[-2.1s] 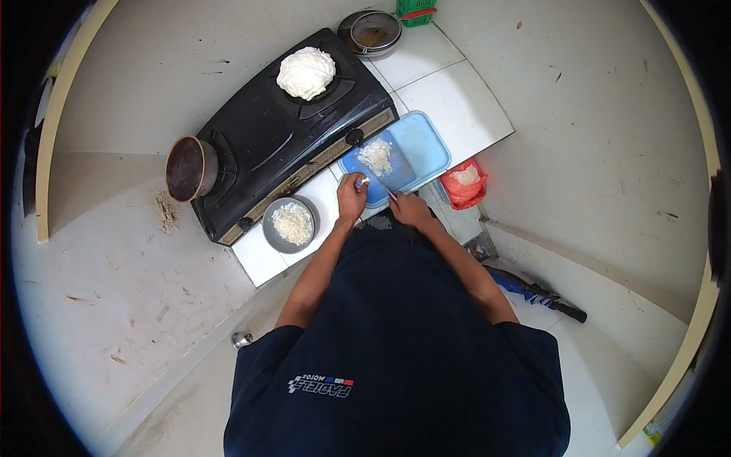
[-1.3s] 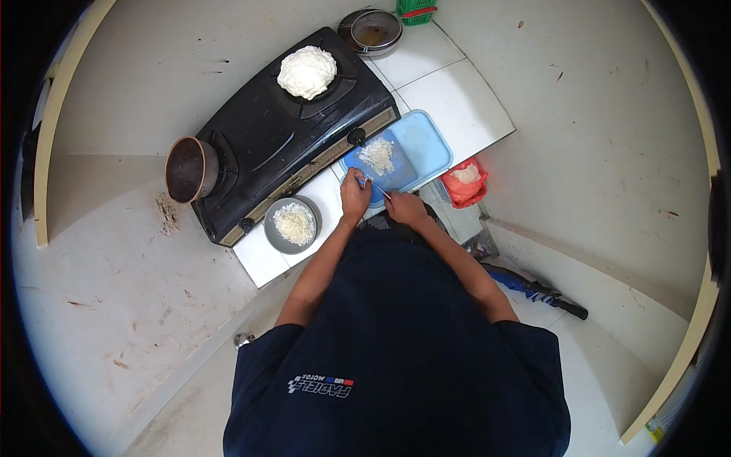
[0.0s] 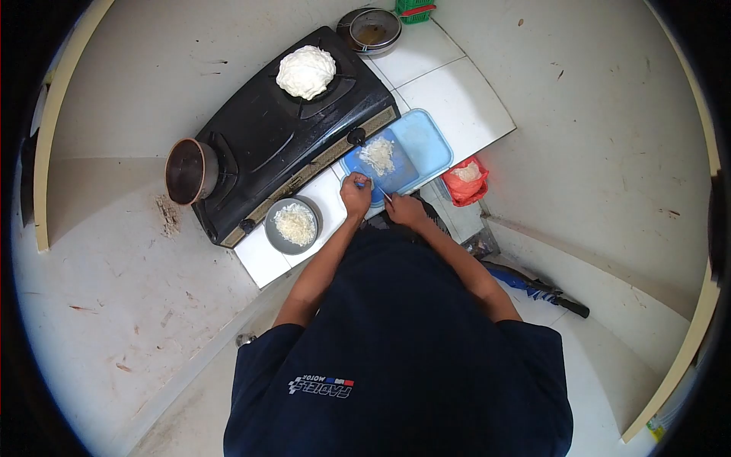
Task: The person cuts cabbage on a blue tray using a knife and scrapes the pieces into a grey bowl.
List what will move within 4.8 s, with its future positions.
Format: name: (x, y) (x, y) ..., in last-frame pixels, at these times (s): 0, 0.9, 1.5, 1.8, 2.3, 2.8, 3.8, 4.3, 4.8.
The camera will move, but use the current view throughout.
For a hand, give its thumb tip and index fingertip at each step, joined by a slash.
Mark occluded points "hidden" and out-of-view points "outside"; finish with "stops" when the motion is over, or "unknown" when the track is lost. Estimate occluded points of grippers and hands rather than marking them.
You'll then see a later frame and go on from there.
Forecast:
kitchen knife with dark red handle: (380, 190) (382, 193) (381, 189) (385, 190) (381, 191) (384, 190) (386, 192) (386, 164) (406, 165)
left hand: (367, 181)/(364, 179) (366, 180)/(364, 180) (365, 180)/(363, 179) (368, 180)/(364, 178) (367, 180)/(363, 177) (368, 184)/(365, 179) (368, 181)/(365, 182) (380, 181)/(381, 163) (372, 173)/(383, 147)
right hand: (383, 203)/(394, 202) (387, 206)/(396, 205) (385, 204)/(395, 202) (390, 203)/(399, 203) (385, 201)/(395, 202) (389, 202)/(398, 202) (391, 206)/(402, 206) (401, 182)/(411, 178) (423, 183)/(431, 180)

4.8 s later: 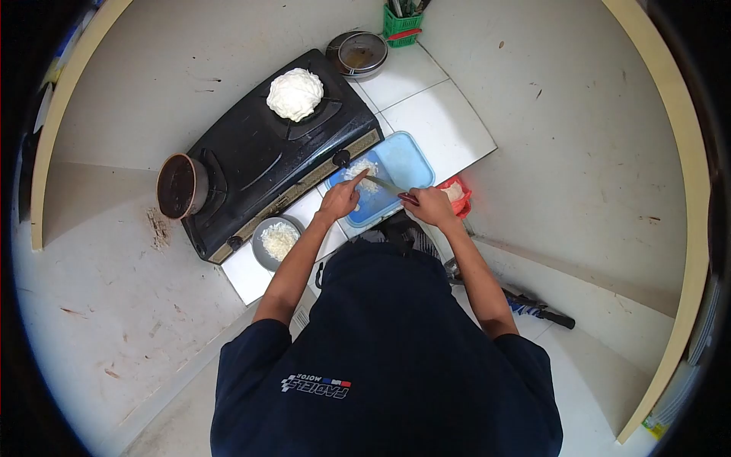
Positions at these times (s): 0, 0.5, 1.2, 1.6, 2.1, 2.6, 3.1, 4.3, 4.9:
left hand: (356, 194)/(366, 168) (374, 206)/(381, 173) (381, 210)/(395, 183) (368, 196)/(379, 166) (379, 207)/(395, 183) (360, 190)/(374, 165) (370, 200)/(374, 170) (365, 207)/(384, 185) (372, 206)/(385, 181)
right hand: (405, 203)/(412, 200) (386, 187)/(386, 207) (402, 188)/(396, 206) (403, 191)/(398, 209) (401, 190)/(397, 207) (400, 190)/(396, 207) (390, 206)/(398, 209) (393, 206)/(397, 201) (392, 201)/(396, 195)

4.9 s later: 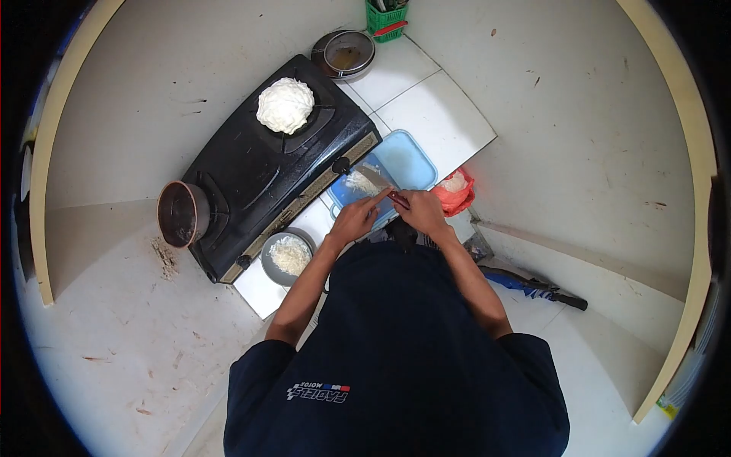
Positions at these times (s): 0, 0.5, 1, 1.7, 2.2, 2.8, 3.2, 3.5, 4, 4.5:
kitchen knife with dark red handle: (382, 185) (377, 188) (382, 193) (381, 197) (401, 189) (400, 195) (387, 198) (376, 202) (376, 204) (370, 204)
left hand: (377, 212)/(388, 187) (374, 210)/(387, 189) (358, 205)/(366, 176) (323, 182)/(369, 180) (343, 201)/(349, 191) (361, 216)/(366, 206) (361, 210)/(357, 201) stops
right hand: (397, 206)/(401, 199) (393, 211)/(396, 203) (399, 213)/(401, 205) (400, 212)/(401, 210) (410, 201)/(411, 206) (414, 215)/(414, 224) (402, 212)/(405, 213) (390, 214)/(397, 212) (388, 216)/(396, 211) (380, 215)/(388, 209)

